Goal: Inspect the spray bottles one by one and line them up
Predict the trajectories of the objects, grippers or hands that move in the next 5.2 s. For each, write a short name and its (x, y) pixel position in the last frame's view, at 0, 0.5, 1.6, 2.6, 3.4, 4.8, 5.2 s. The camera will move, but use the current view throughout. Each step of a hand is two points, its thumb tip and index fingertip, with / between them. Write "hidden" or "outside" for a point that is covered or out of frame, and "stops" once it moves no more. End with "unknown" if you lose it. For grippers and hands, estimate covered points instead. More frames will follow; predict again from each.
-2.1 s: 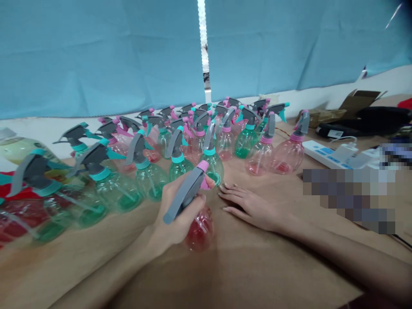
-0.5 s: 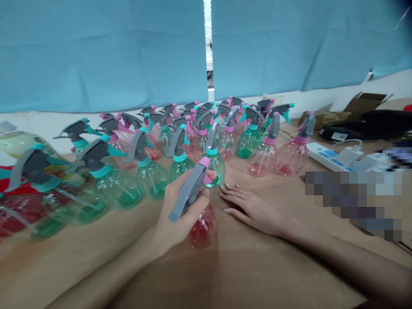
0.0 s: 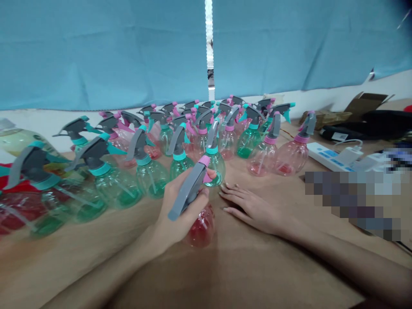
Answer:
left hand: (207, 191)/(213, 180) (208, 191)/(213, 180) (202, 197)/(209, 192) (205, 194)/(214, 181) (206, 194)/(217, 179) (206, 194)/(215, 182) (204, 194)/(209, 188)

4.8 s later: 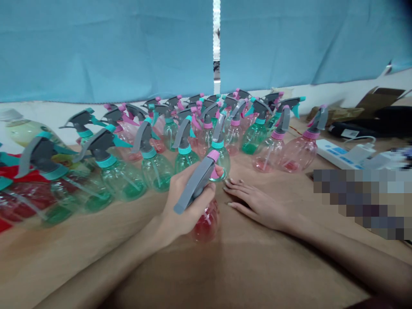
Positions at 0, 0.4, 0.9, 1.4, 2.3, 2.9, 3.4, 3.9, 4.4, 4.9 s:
pink spray bottle with grey trigger head: (202, 206) (202, 208) (203, 207) (204, 204) (203, 205) (204, 205) (206, 212) (216, 209) (224, 206) (280, 177)
left hand: (213, 187)/(221, 175) (210, 187)/(216, 181) (211, 187)/(218, 181) (213, 185)/(223, 173) (212, 186)/(221, 174) (213, 185)/(221, 174) (215, 191)/(221, 193) unknown
right hand: (231, 207)/(222, 190) (230, 207)/(222, 191) (231, 207)/(223, 190) (231, 207)/(224, 191) (231, 207)/(223, 191) (231, 207)/(223, 191) (232, 207)/(222, 190) (231, 207)/(223, 190) (230, 240)/(223, 194) (255, 211)/(259, 167)

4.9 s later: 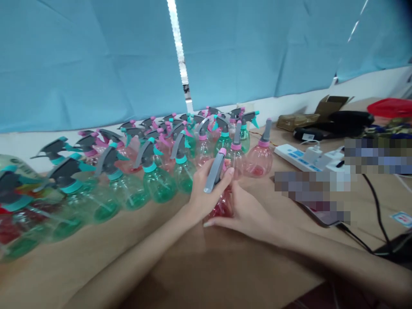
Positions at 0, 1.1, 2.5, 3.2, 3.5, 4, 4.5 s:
pink spray bottle with grey trigger head: (220, 191) (209, 163) stops
pink spray bottle with grey trigger head: (236, 153) (236, 153) (236, 153) (239, 162) (241, 177) (204, 203) (155, 225)
left hand: (232, 171)/(231, 163) (192, 212)/(195, 204) (198, 214)/(202, 208) (229, 182)/(227, 175) (240, 176)/(231, 158) (214, 187)/(211, 165) (159, 201)/(167, 183)
right hand: (208, 223)/(218, 180) (207, 176)/(212, 155) (231, 156)/(238, 140) (235, 166)/(244, 157) (237, 183)/(243, 171) (186, 233)/(203, 198) (145, 264)/(161, 206)

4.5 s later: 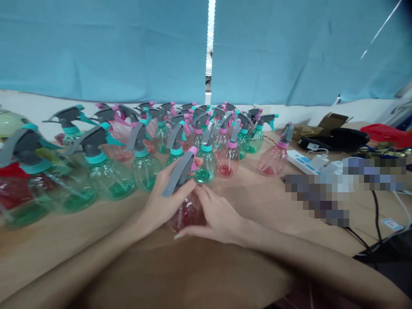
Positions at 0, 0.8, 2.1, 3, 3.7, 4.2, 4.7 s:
pink spray bottle with grey trigger head: (185, 202) (177, 200) (182, 192) (182, 192) stops
left hand: (195, 178)/(203, 162) (190, 182)/(200, 166) (189, 180)/(201, 166) (191, 180)/(202, 165) (190, 180)/(200, 172) (187, 182)/(196, 178) (189, 181)/(196, 177)
right hand: (177, 237)/(186, 187) (208, 220)/(202, 197) (208, 212)/(201, 195) stops

